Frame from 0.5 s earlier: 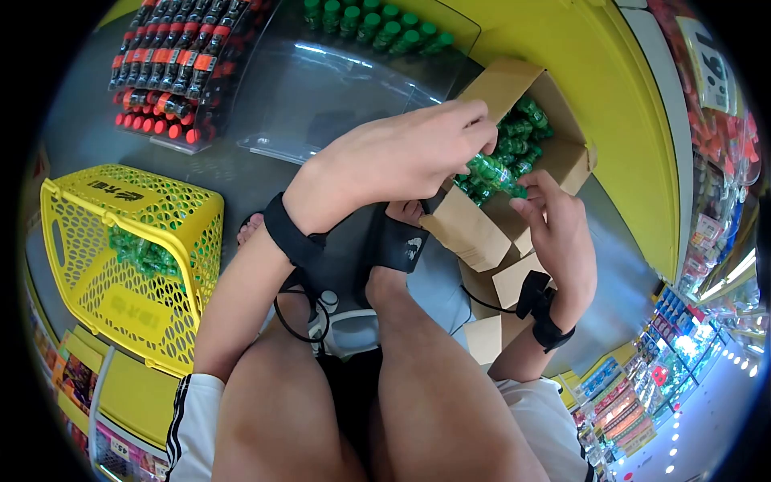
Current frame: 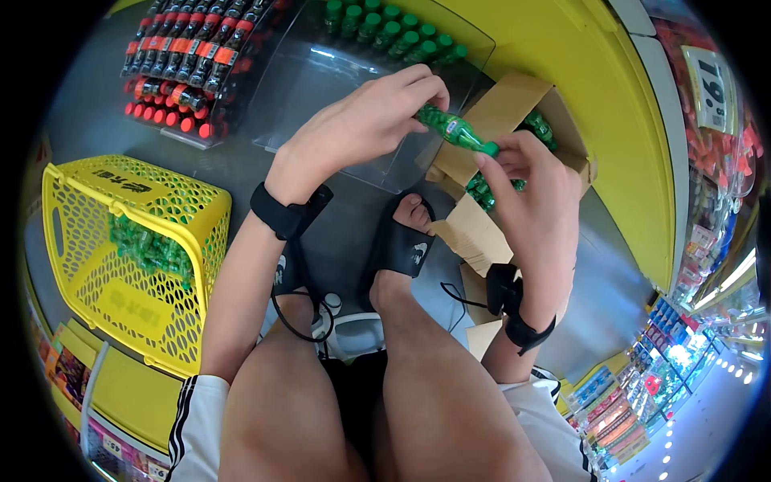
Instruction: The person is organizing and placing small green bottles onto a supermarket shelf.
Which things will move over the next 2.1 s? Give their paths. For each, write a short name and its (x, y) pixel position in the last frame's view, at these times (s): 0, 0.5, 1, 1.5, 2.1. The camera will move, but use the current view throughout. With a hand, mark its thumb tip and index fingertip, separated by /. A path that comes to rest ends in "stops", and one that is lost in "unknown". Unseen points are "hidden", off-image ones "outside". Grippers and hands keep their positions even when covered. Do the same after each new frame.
small green bottle: (454, 129) (427, 87) (436, 76) (430, 73) (431, 67)
left hand: (416, 121)/(435, 99) (410, 95)/(416, 69) (419, 98)/(426, 72) (421, 99)/(425, 71) (427, 97)/(427, 74)
right hand: (480, 152)/(496, 145) (442, 75)/(461, 66) (449, 70)/(461, 62) (443, 62)/(455, 54) (455, 61)/(452, 49)

